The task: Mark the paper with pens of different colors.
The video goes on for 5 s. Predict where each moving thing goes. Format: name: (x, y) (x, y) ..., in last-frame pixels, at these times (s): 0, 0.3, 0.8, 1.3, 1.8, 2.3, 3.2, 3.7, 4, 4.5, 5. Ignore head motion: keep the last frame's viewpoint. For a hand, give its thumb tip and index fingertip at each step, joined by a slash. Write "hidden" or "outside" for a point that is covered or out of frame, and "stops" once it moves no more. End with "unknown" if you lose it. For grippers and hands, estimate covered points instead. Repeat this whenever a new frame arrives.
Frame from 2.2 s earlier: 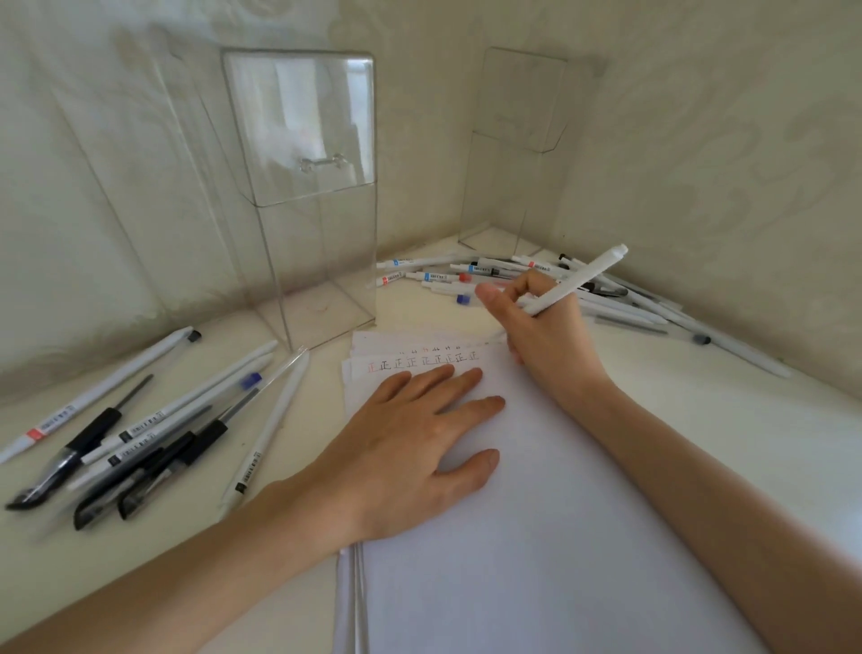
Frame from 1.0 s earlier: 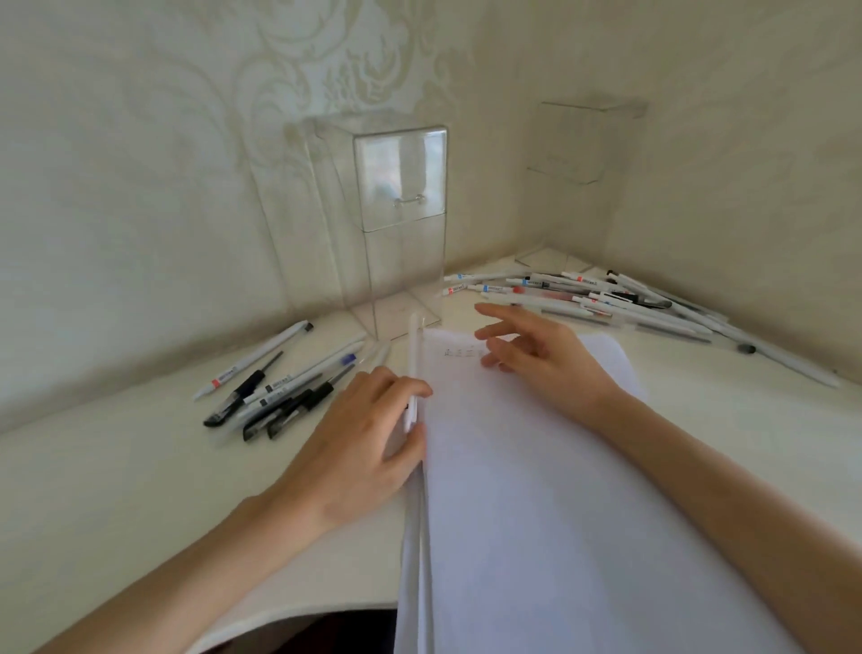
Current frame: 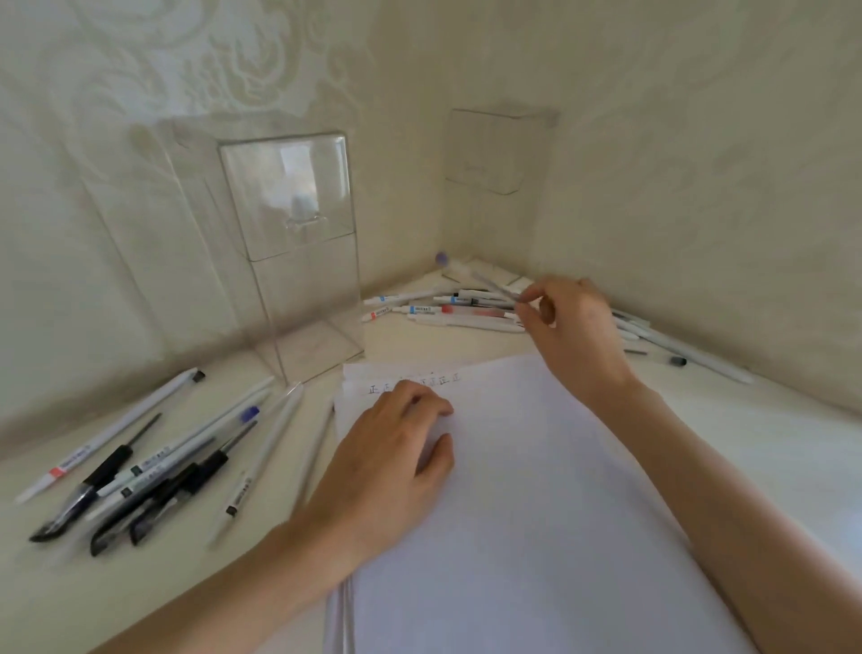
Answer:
clear pen with blue end: (496, 287) (476, 339) (467, 360) (471, 362) (542, 323) (519, 329) (513, 331) (510, 334) (523, 328) (524, 332) (510, 347)
left hand: (451, 433)/(456, 410) (441, 396)/(424, 373) (434, 391)/(438, 412) (445, 397)/(440, 409) (482, 445)/(482, 387) (463, 443)/(468, 415) (458, 443)/(478, 415) (432, 423)/(454, 389) (424, 404)/(432, 393) (420, 366)/(415, 361) (447, 392)/(447, 384)
right hand: (525, 304)/(525, 307) (446, 374)/(442, 373) (445, 369)/(454, 374) (443, 374)/(432, 380) (472, 323)/(497, 337) (471, 351)/(485, 356) (469, 350)/(492, 354) (467, 356)/(490, 356) (455, 334)/(489, 351) (478, 303)/(473, 345) (470, 332)/(453, 358)

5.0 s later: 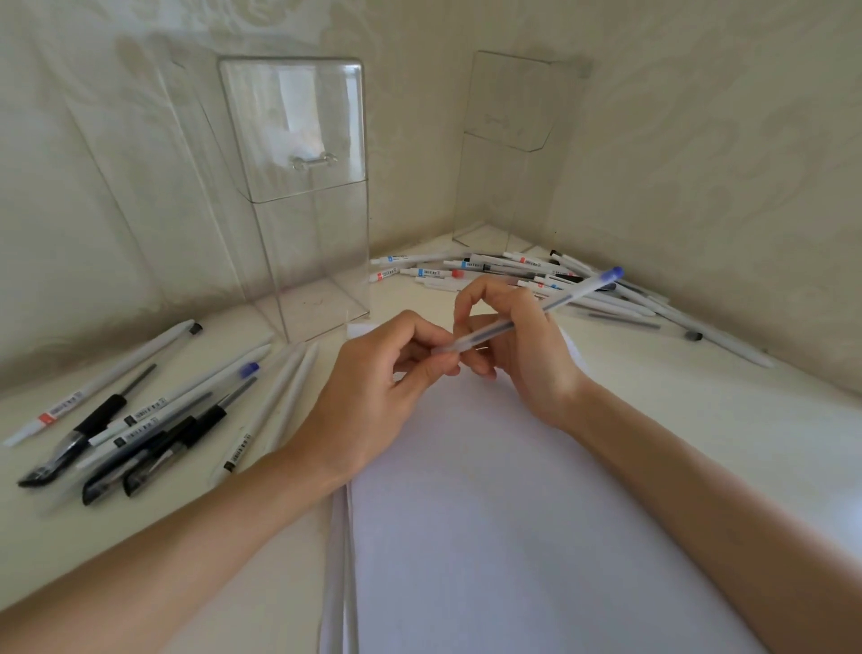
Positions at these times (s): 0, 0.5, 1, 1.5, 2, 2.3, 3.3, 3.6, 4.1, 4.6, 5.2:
clear pen with blue end: (532, 312) (579, 289) outside hidden hidden hidden hidden hidden hidden hidden hidden
clear pen with black end: (638, 322) (638, 322) (638, 322) (638, 322) (638, 322) (686, 355) (521, 323) (538, 343) (574, 328) (531, 287) (529, 297)
left hand: (459, 358)/(459, 349) (505, 375)/(494, 358) outside (753, 499)/(742, 444) (500, 395)/(503, 369) (497, 395)/(493, 381) (460, 357)/(462, 326) (479, 362)/(468, 371) (504, 375)/(469, 357) (495, 392)/(477, 353) (490, 393)/(470, 358)
right hand: (486, 296)/(466, 323) (519, 291)/(540, 322) outside outside (605, 312)/(597, 304) (599, 309)/(593, 307) (509, 316)/(507, 321) (493, 346)/(501, 350) (533, 328)/(528, 341) (480, 313)/(496, 314) (479, 316)/(503, 319)

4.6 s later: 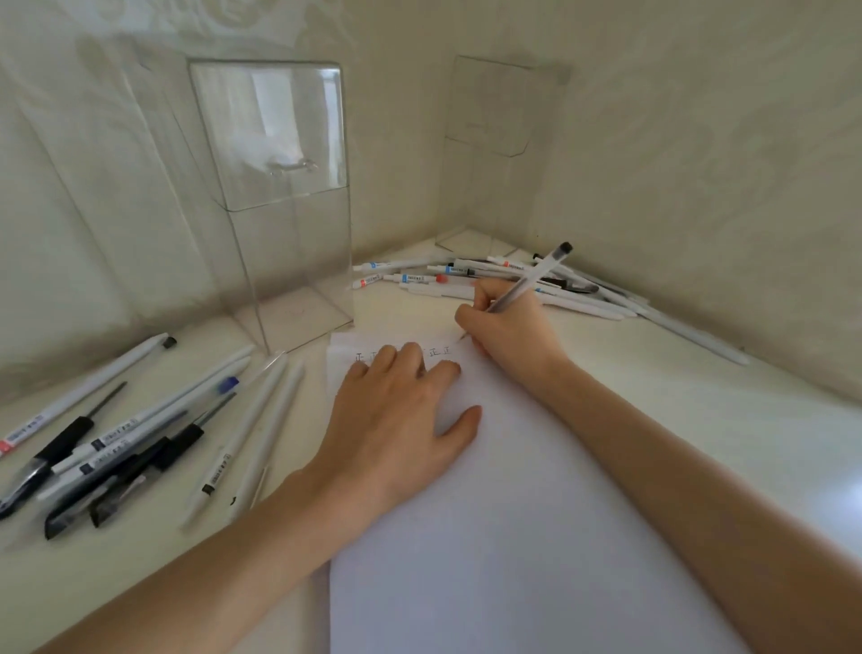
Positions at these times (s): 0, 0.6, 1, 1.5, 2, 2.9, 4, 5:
clear pen with black end: (516, 291) (506, 298) (509, 297) (509, 297) (516, 292) (495, 303) (149, 416) (108, 419)
bunch of black and white pens: (110, 444) (110, 444) (110, 444) (110, 444) (110, 444) (110, 444) (59, 440) (64, 420)
left hand: (484, 399)/(464, 359) (478, 400)/(457, 364) (478, 396)/(459, 361) (477, 397)/(458, 363) (426, 344)/(413, 338) (447, 356)/(433, 360) (171, 440)/(226, 393) (435, 401)/(452, 400)
right hand: (466, 318)/(482, 320) (465, 321)/(490, 324) (465, 323)/(493, 323) (463, 325)/(491, 326) (472, 251)/(453, 308) (443, 285)/(433, 318) (409, 355)/(415, 367) (488, 299)/(497, 286)

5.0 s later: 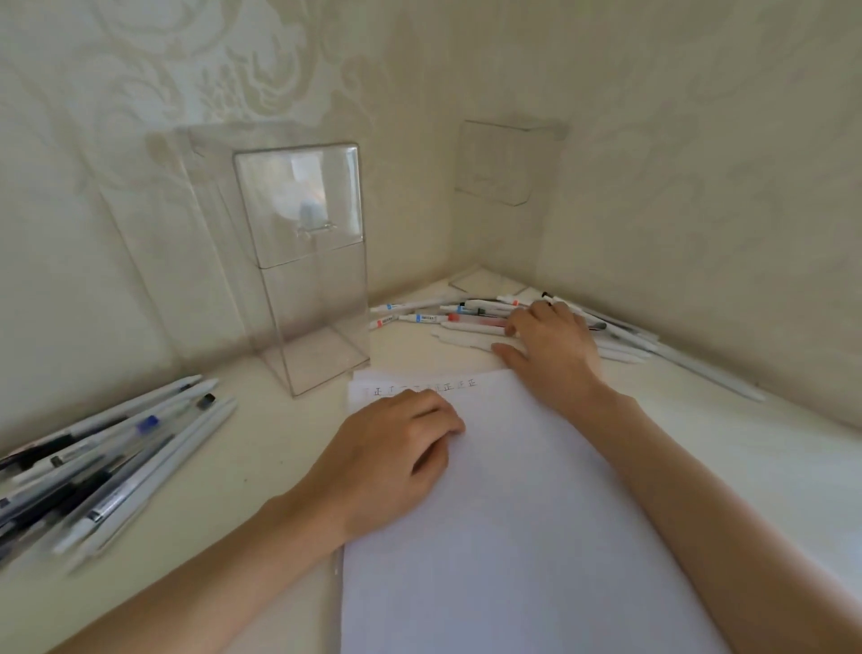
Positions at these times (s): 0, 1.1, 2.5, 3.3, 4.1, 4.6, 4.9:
white pen with black label: (492, 348) (509, 334) (553, 328) (544, 329) (555, 329) (472, 356) (452, 379)
left hand: (444, 436)/(461, 435) (449, 436)/(470, 438) (493, 453)/(500, 419) (489, 450)/(516, 400) (483, 447)/(505, 409) (472, 395)/(451, 376) (497, 464)/(482, 422)
right hand: (498, 337)/(506, 324) (476, 334)/(468, 324) (493, 349)/(522, 354) (494, 353)/(517, 354) (482, 327)/(506, 351) (480, 335)/(466, 305) (453, 351)/(439, 323)

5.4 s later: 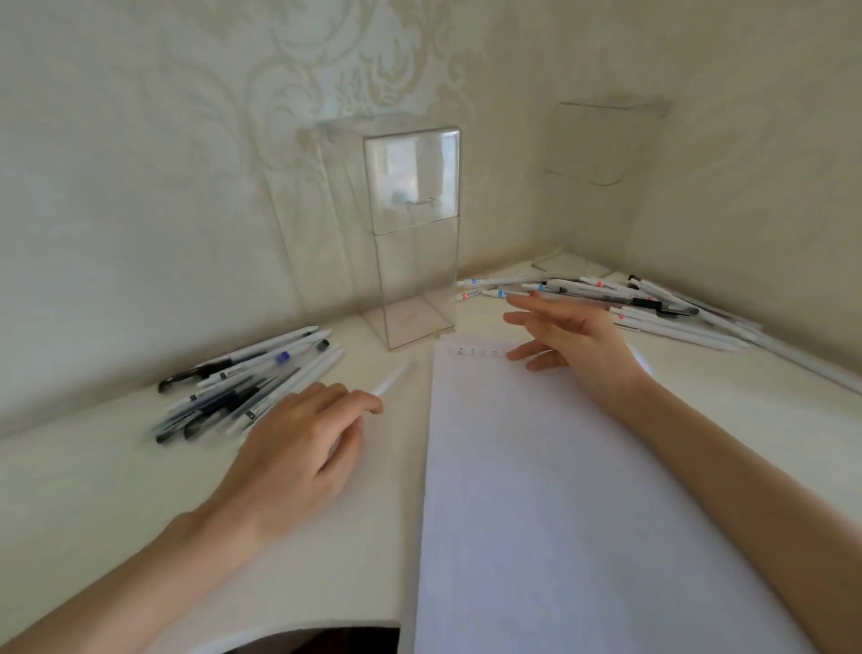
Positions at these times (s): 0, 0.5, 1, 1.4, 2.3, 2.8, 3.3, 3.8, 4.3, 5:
white pen with black label: (377, 392) (317, 410) stops
white pen with red label: (673, 334) (673, 334) (680, 343) (645, 302) (624, 285) (641, 308) (636, 309) (639, 308) (635, 308) (569, 339)
left hand: (355, 419)/(378, 412) (459, 404)/(469, 393) (517, 412)/(534, 408) (518, 409)/(534, 406) (571, 399)/(585, 387) (588, 408)/(605, 381) (574, 404)/(583, 397) (573, 403)/(583, 395) (571, 398)/(584, 394) (601, 403)/(602, 342)
right hand: (526, 321)/(509, 294) (611, 313)/(589, 306) (630, 320)/(627, 312) (581, 277)/(592, 281) (601, 253)/(594, 296) (578, 325)/(607, 327) (580, 327)/(606, 328) (582, 328)/(604, 328) (580, 324)/(604, 329) (568, 302)/(557, 281)

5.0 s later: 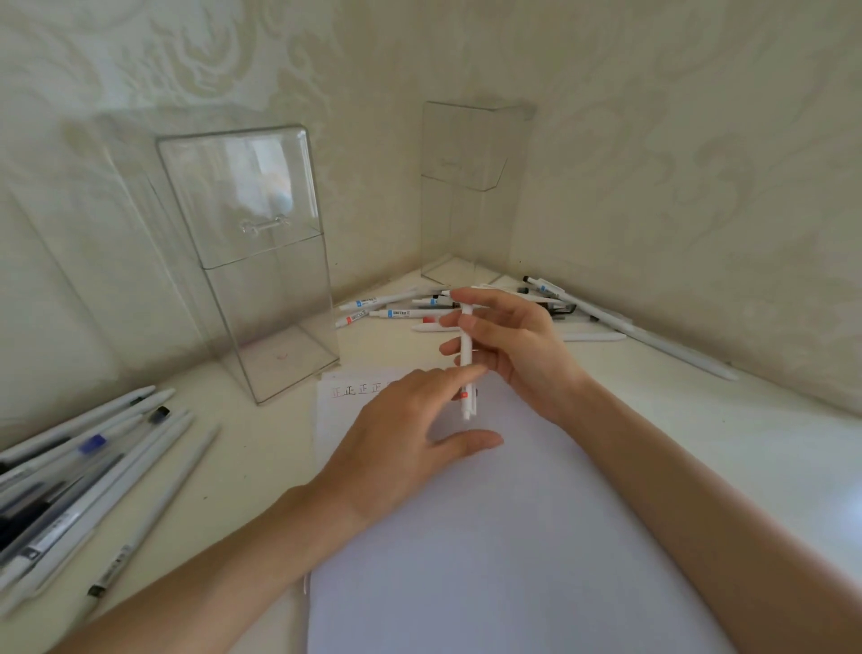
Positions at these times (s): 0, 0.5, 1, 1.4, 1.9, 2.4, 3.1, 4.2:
white pen with red label: (467, 361) (393, 396) (208, 513) (249, 486) stops
white pen with blue label: (576, 337) (576, 337) (576, 337) (576, 337) (526, 298) (532, 310) (517, 300) (499, 318)
white paper with tally marks: (482, 512) (482, 512) (482, 512) (486, 534) (469, 522) stops
left hand: (508, 440)/(500, 366) (421, 471)/(419, 424) (203, 556)/(223, 518) (437, 447)/(452, 431) (455, 447)/(472, 433) (455, 444)/(470, 432) (452, 445)/(468, 422) (455, 444)/(479, 402)
right hand: (461, 321)/(448, 298) (443, 321)/(422, 296) (438, 359)/(405, 350) (535, 326)/(517, 323) (517, 297)/(509, 290) (470, 310)/(501, 330) (510, 246)/(481, 300) (453, 352)/(474, 356)

